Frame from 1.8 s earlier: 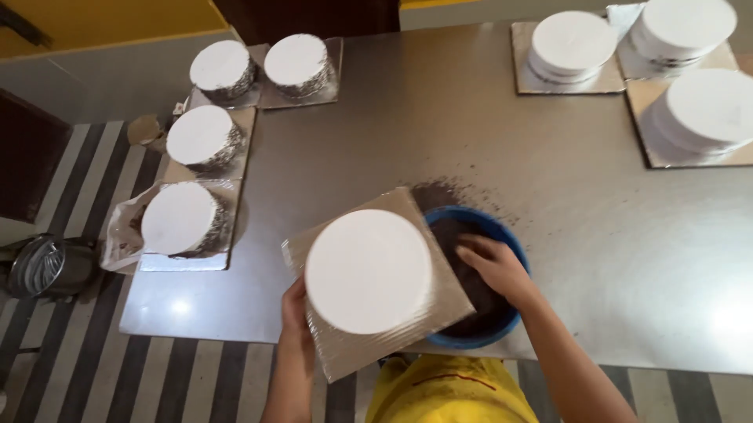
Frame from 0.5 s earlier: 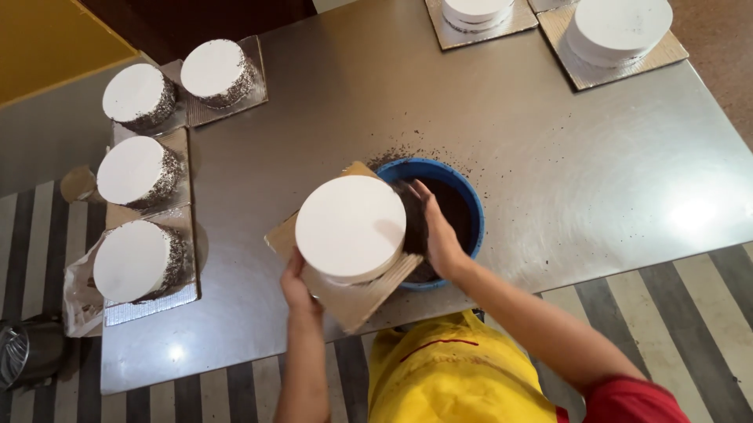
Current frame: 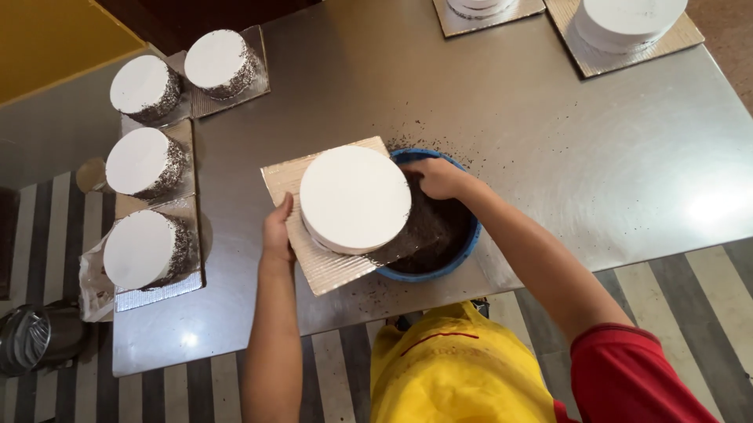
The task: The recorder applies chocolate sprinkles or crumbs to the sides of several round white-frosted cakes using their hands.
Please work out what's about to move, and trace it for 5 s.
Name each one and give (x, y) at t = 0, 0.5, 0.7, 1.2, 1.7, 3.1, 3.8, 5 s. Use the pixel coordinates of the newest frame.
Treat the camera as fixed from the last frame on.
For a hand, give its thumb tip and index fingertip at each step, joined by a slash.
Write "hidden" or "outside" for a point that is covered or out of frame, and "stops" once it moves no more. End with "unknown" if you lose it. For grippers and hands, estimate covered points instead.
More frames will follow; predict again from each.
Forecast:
white-frosted cake on square foil board: (354, 203) (341, 198) (355, 207) (361, 257) (348, 258) (346, 191) (392, 235) (353, 232)
left hand: (287, 197)/(308, 194) (291, 238)/(300, 225) (317, 277)/(330, 246) (306, 279)/(321, 267) (300, 274)/(311, 261) (282, 201)/(296, 193) (301, 290)/(336, 259) (296, 231)/(317, 221)
right hand: (426, 180)/(402, 167) (420, 195)/(411, 188) (413, 168)/(399, 179) (407, 186)/(406, 172) (433, 247)/(422, 220) (429, 197)/(410, 181) (413, 192)/(406, 178) (433, 163)/(422, 158)

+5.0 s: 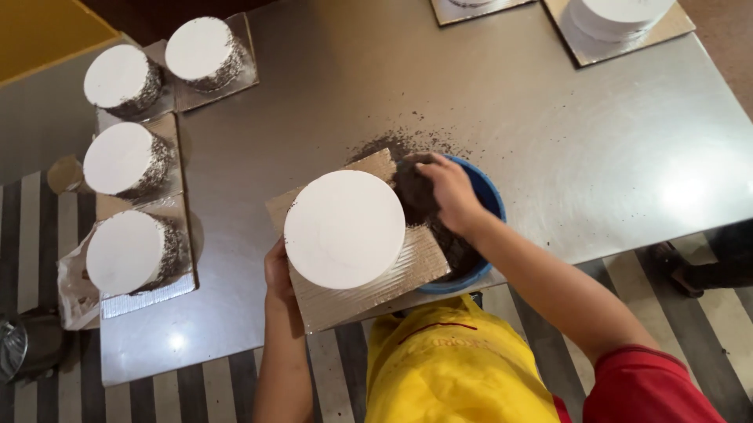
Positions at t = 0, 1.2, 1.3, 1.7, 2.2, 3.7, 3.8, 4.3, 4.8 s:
white-frosted cake on square foil board: (345, 233) (347, 192) (343, 200) (389, 239) (356, 250) (369, 187) (369, 192) (361, 199) (370, 207)
left hand: (286, 233)/(308, 222) (293, 228)/(306, 215) (299, 245)/(308, 230) (296, 290)/(334, 262) (306, 268)/(321, 254) (299, 190)/(312, 183) (301, 204)/(308, 195) (300, 246)/(315, 235) (302, 244)/(320, 231)
right hand: (426, 162)/(414, 156) (437, 208)/(413, 187) (426, 197)/(416, 190) (412, 177)/(403, 182) (440, 216)/(432, 192) (452, 199)/(431, 189) (449, 200)/(436, 190) (457, 207)/(450, 199) (490, 215)/(485, 209)

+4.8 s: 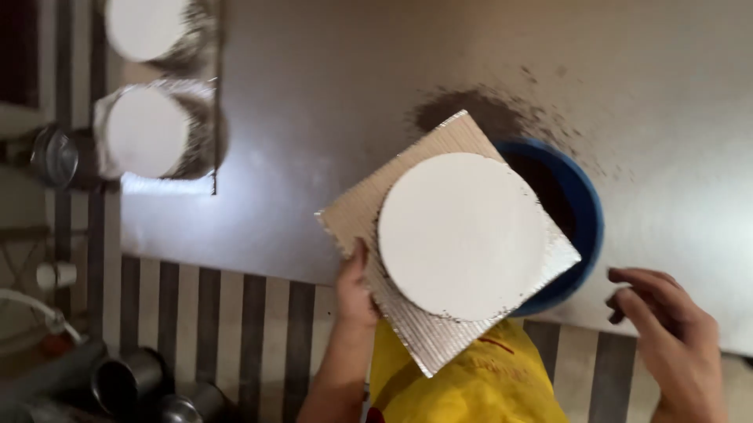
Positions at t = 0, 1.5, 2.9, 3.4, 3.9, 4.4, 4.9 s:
white-frosted cake on square foil board: (459, 239) (281, 33) stops
white-frosted cake on square foil board: hidden outside (714, 32) (401, 277) (397, 281) (471, 262) (488, 230)
left hand: (351, 243)/(377, 227) (497, 92)/(504, 72) (514, 107)/(533, 79) (338, 258)/(358, 244) (328, 262)/(349, 245) (375, 228)/(398, 212) (383, 192)/(408, 184)
right hand: (624, 292)/(616, 274) (688, 289)/(681, 273) outside/(751, 75) (521, 215)/(576, 154) (548, 255)/(549, 215) (618, 228)/(579, 207) (617, 191)/(601, 153)

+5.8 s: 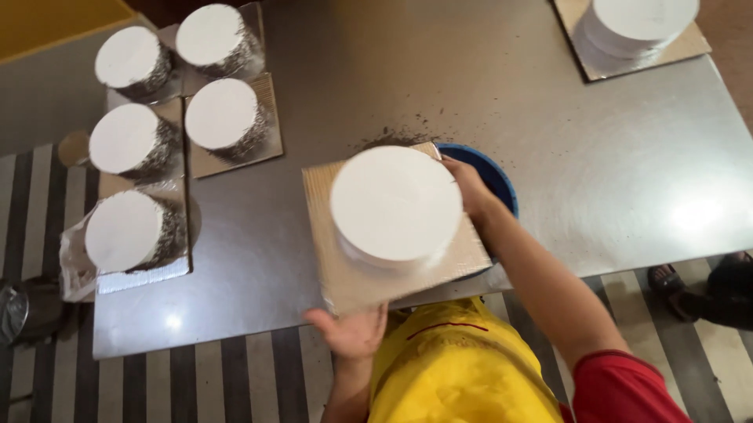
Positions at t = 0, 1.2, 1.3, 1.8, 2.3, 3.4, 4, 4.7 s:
white-frosted cake on square foil board: (395, 209) (352, 228) (357, 225) (389, 199) (371, 189) (392, 209) (356, 251) (350, 230)
left hand: (313, 297)/(341, 254) (291, 225)/(313, 213) (291, 217)/(315, 207) (327, 232)/(347, 217) (295, 176)/(316, 170) (273, 292)/(266, 234) (304, 270)/(319, 255) (303, 242)/(319, 229)
right hand: (432, 166)/(420, 161) (456, 174)/(443, 180) (455, 163)/(441, 165) (473, 163)/(464, 149) (458, 176)/(431, 163) (430, 158)/(417, 159) (414, 191)/(433, 161) (456, 197)/(452, 191)

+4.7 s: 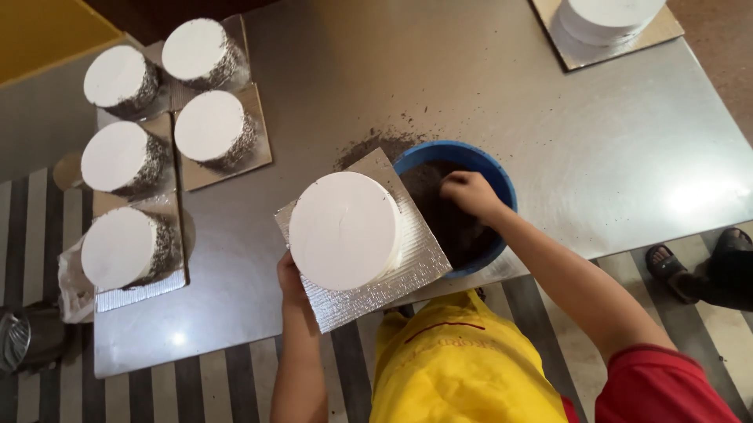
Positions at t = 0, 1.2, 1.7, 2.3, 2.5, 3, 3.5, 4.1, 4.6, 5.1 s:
white-frosted cake on square foil board: (345, 233) (371, 192) (363, 181) (400, 239) (381, 244) (354, 237) (368, 213) (370, 194) (377, 179) (382, 190)
left hand: (299, 247)/(314, 234) (302, 188)/(320, 178) (313, 232)/(329, 213) (314, 260)/(346, 239) (315, 257)/(334, 245) (304, 245)/(320, 233) (310, 216)/(327, 203) (308, 182)/(324, 175) (310, 189)/(328, 182) (311, 218)/(326, 204)
right hand: (444, 192)/(441, 186) (452, 173)/(422, 160) (445, 193)/(430, 163) (418, 162)/(412, 166) (432, 180)/(436, 165) (445, 236)/(437, 210) (451, 157)/(431, 149) (457, 144)/(441, 116) (466, 191)/(440, 173) (469, 208)/(451, 186)

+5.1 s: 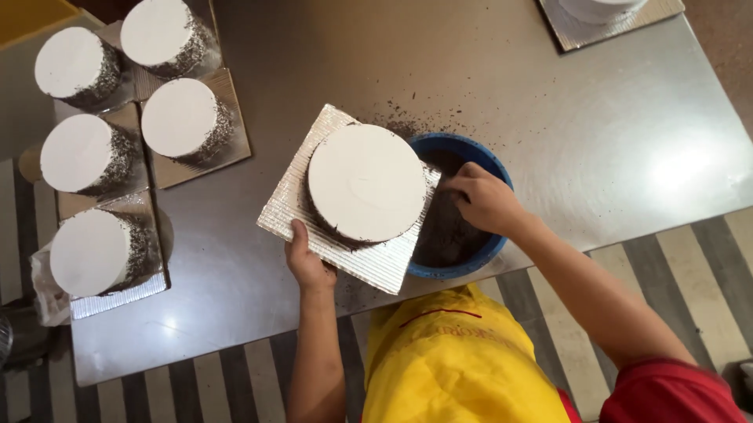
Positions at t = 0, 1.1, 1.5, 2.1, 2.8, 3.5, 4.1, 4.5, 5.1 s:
white-frosted cake on square foil board: (366, 186) (388, 190) (355, 194) (340, 206) (403, 168) (231, 249) (224, 218) (215, 170) hidden
white-frosted cake on square foil board: (604, 6) (604, 6) (604, 6) (604, 6) (604, 6) (604, 6) (604, 6) (604, 6) outside
left hand: (291, 220)/(307, 202) (336, 238)/(357, 214) (338, 282)/(335, 250) (321, 309)/(321, 274) (365, 262)/(373, 229) (279, 301)/(268, 291) (284, 272)/(265, 261) (368, 186)/(368, 167) (587, 21)/(566, 14)
right hand: (459, 202)/(439, 179) (493, 210)/(482, 184) (454, 251)/(441, 223) (459, 245)/(438, 210) (523, 227)/(514, 209) (457, 236)/(453, 224) (498, 270)/(496, 256) (627, 125)/(631, 114) outside

